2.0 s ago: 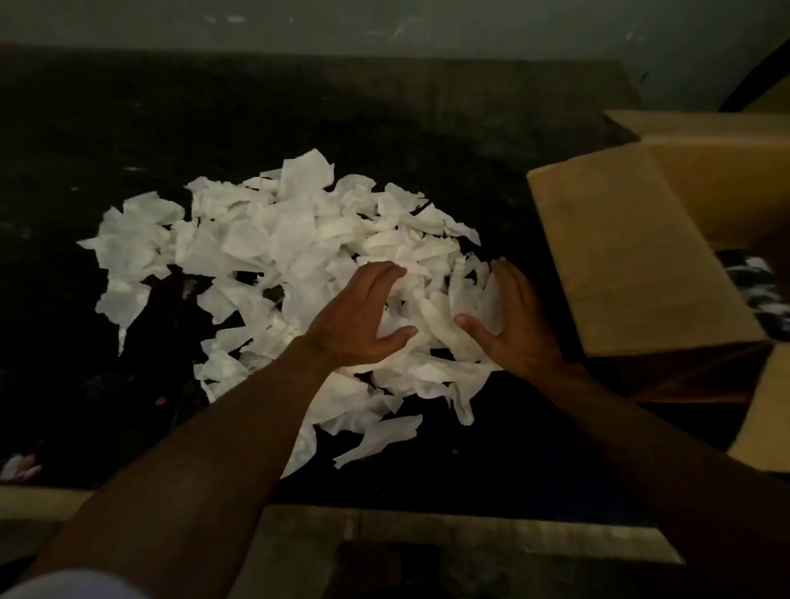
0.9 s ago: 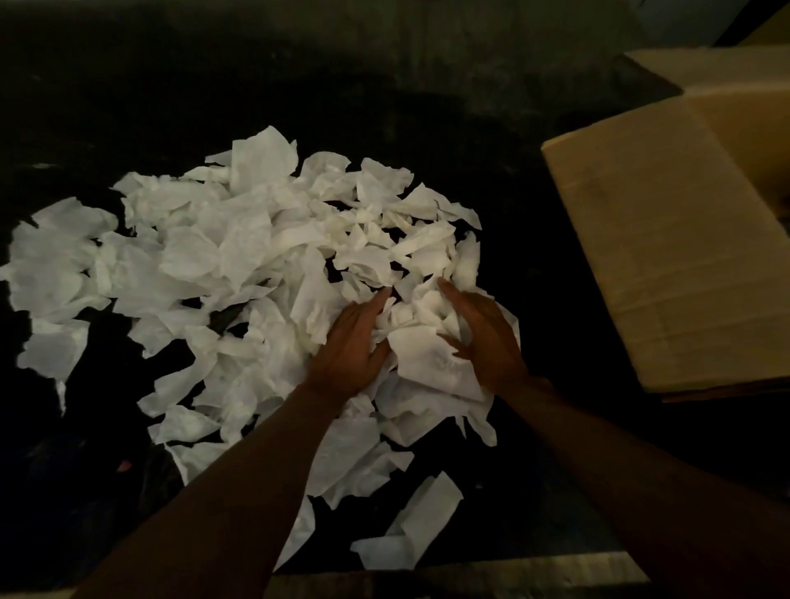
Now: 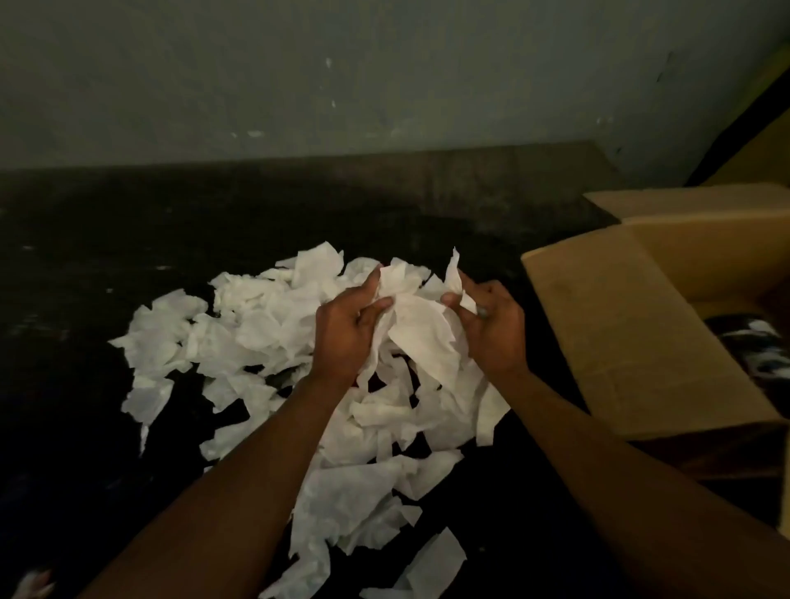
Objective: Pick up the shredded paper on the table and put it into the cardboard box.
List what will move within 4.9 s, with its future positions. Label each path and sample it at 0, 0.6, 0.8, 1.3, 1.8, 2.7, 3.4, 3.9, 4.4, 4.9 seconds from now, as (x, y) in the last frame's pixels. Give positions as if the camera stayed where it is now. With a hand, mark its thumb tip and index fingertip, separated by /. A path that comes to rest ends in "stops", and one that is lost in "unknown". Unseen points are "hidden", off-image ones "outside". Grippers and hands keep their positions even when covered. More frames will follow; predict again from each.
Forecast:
bunch of white shredded paper: (422, 324) (471, 241) (549, 226) outside outside (726, 348) stops
left hand: (380, 297)/(370, 270) (411, 208)/(397, 169) (496, 178)/(481, 135) outside (776, 273)/(744, 242) outside/(757, 211) (421, 399)/(384, 370) outside/(289, 556) (346, 548)/(318, 473) (323, 483)/(306, 474)
right hand: (449, 292)/(460, 272) (537, 173)/(561, 145) (631, 145)/(660, 120) outside outside outside (518, 326)/(516, 279) outside/(390, 511) (375, 559)/(363, 457) (361, 478)/(375, 456)

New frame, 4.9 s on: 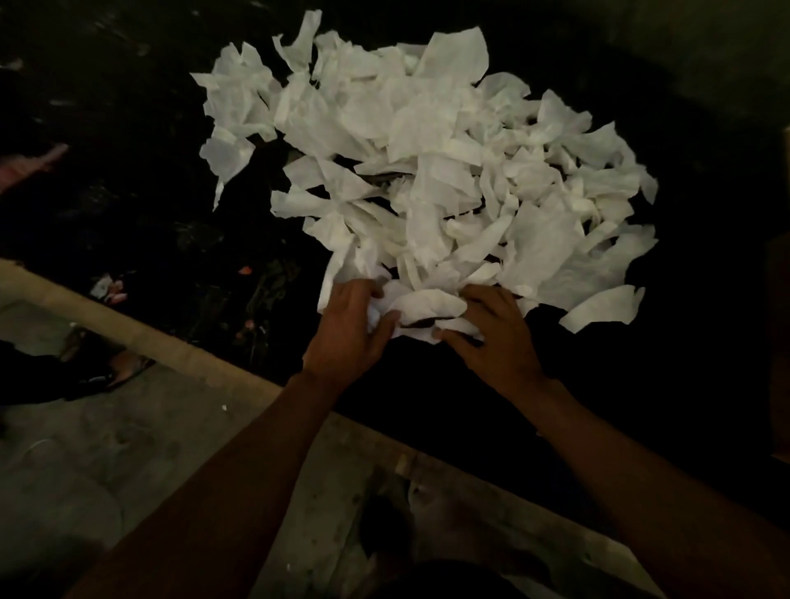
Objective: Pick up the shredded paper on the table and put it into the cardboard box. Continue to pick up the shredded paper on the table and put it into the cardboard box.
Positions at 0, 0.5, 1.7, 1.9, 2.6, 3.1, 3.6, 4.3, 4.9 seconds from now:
bunch of white shredded paper: (422, 309) (417, 309) (436, 261) (461, 215) (773, 104) outside outside outside outside
left hand: (395, 311)/(380, 295) (411, 329)/(386, 306) (404, 273)/(396, 240) (410, 214)/(408, 171) outside outside outside outside outside
right hand: (438, 322)/(456, 307) (436, 330)/(451, 275) (493, 268)/(504, 249) (528, 204)/(550, 170) outside outside outside outside outside

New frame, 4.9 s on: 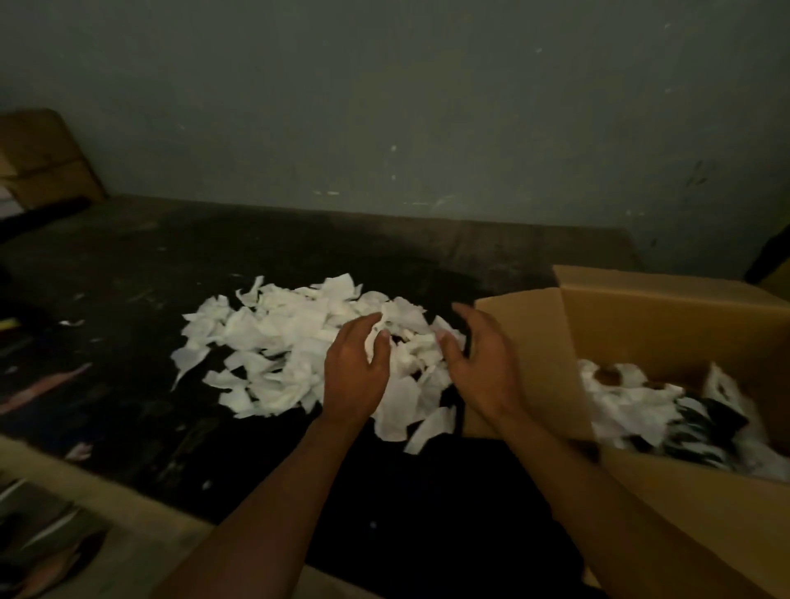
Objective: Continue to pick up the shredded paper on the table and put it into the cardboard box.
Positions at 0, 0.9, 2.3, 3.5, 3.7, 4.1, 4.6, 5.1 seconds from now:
bunch of white shredded paper: (410, 395) (410, 395) (407, 416) (406, 326) (448, 288) (641, 282) (675, 373) (640, 390)
left hand: (383, 331)/(379, 315) (369, 385)/(360, 343) (374, 400)/(389, 355) (345, 303)/(338, 304) (377, 274)/(369, 272) (620, 254)/(598, 240) (702, 363)/(663, 326) (691, 370)/(662, 318)
right hand: (442, 329)/(452, 303) (388, 379)/(440, 349) (394, 405)/(404, 361) (389, 298)/(398, 278) (440, 264)/(434, 247) (741, 262)/(752, 248) (789, 358)/outside (765, 379)/(770, 346)

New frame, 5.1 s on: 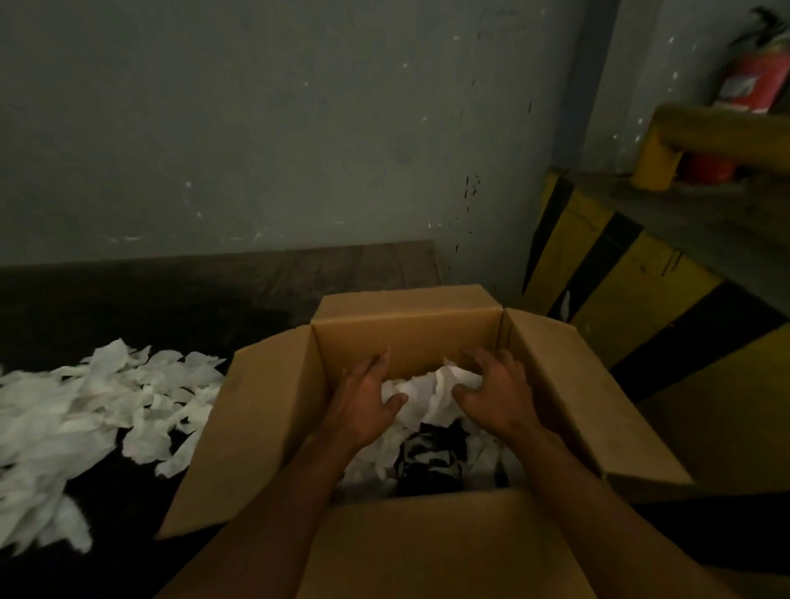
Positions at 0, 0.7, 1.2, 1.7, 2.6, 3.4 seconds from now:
bunch of white shredded paper: (428, 395) (449, 379) (449, 379) hidden hidden hidden
bunch of white shredded paper: hidden hidden (26, 510) (26, 510) outside outside
left hand: (406, 388)/(384, 342) (268, 369)/(251, 330) outside outside outside/(5, 504) outside
right hand: (452, 385)/(461, 351) (323, 369)/(333, 334) outside outside outside/(16, 490) (11, 525)/(42, 487)

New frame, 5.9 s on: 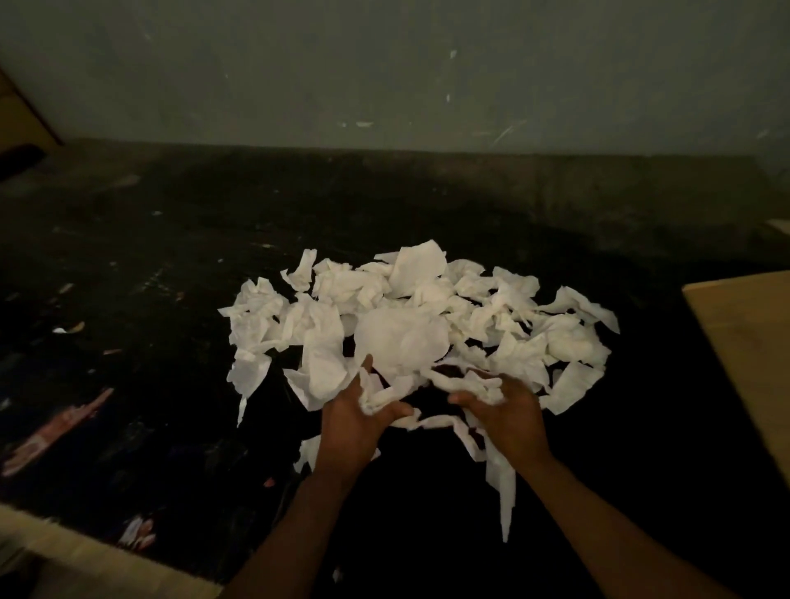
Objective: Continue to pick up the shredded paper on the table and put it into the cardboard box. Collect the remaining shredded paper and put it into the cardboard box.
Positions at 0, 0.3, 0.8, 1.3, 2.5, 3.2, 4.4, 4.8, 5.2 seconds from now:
bunch of white shredded paper: (430, 389) (452, 328) outside outside outside outside hidden hidden hidden
bunch of white shredded paper: hidden hidden hidden hidden hidden (542, 339) (542, 339) (530, 331) (524, 340)
left hand: (413, 410)/(370, 358) (416, 355)/(374, 297) (672, 247)/(612, 164) outside outside (759, 340)/(697, 300) (510, 372)/(486, 322) (524, 369)/(515, 287) (515, 341)/(507, 316)
right hand: (451, 395)/(464, 381) (473, 317)/(501, 299) outside outside outside outside (555, 345)/(585, 316) (533, 313)/(546, 284) (539, 342)/(555, 345)

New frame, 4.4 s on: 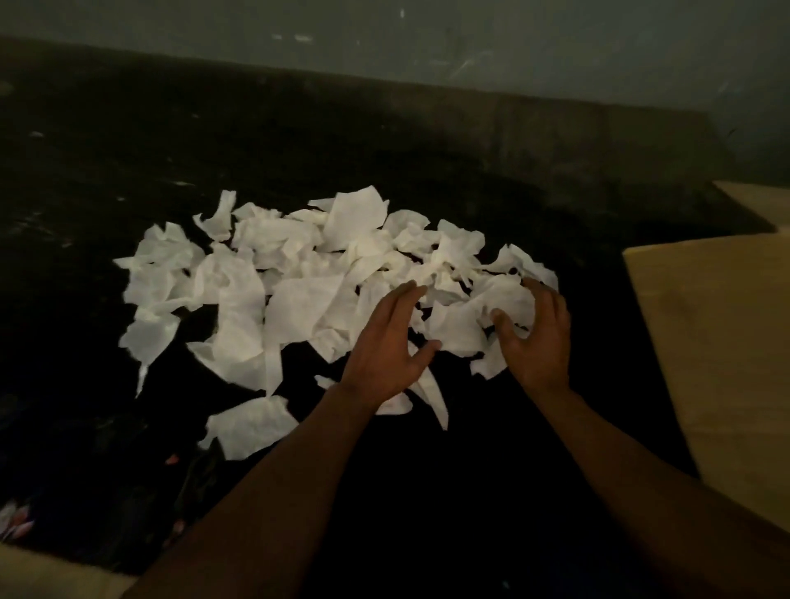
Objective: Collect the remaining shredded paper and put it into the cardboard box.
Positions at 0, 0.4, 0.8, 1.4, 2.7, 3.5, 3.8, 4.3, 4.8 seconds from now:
bunch of white shredded paper: (475, 309) (471, 291) (465, 301) (473, 261) outside outside outside outside outside
left hand: (441, 339)/(419, 284) (460, 333)/(458, 244) (455, 302)/(448, 275) (448, 259)/(444, 231) outside outside outside outside (768, 396)/(711, 353)
right hand: (492, 309)/(525, 279) (473, 273)/(491, 241) (479, 303)/(495, 306) (489, 277)/(511, 258) outside outside outside outside outside

